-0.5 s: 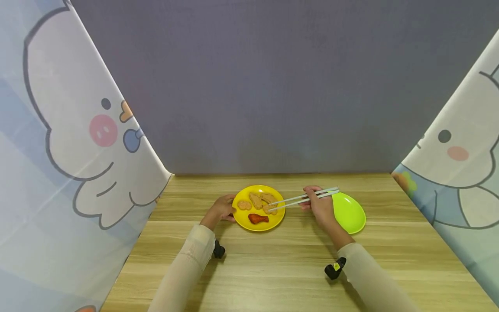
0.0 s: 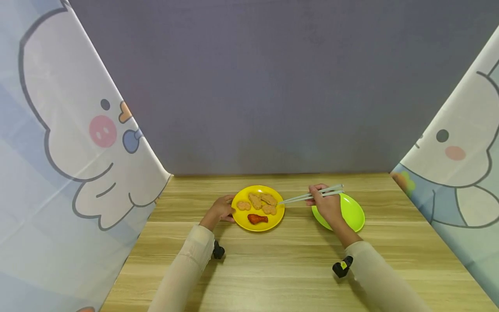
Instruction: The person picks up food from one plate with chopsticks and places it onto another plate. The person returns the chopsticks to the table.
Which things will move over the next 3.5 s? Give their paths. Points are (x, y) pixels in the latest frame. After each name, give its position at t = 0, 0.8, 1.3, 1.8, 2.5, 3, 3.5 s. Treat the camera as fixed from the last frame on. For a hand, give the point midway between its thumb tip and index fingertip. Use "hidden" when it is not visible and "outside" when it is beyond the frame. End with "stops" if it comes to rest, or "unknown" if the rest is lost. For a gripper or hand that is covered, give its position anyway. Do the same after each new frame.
pair of pale chopsticks: (311, 196) (316, 199) (305, 211) (299, 222) (298, 228) (296, 232) (298, 232)
right hand: (311, 191) (310, 199) (298, 214) (296, 229) (298, 235) (298, 240) (300, 240)

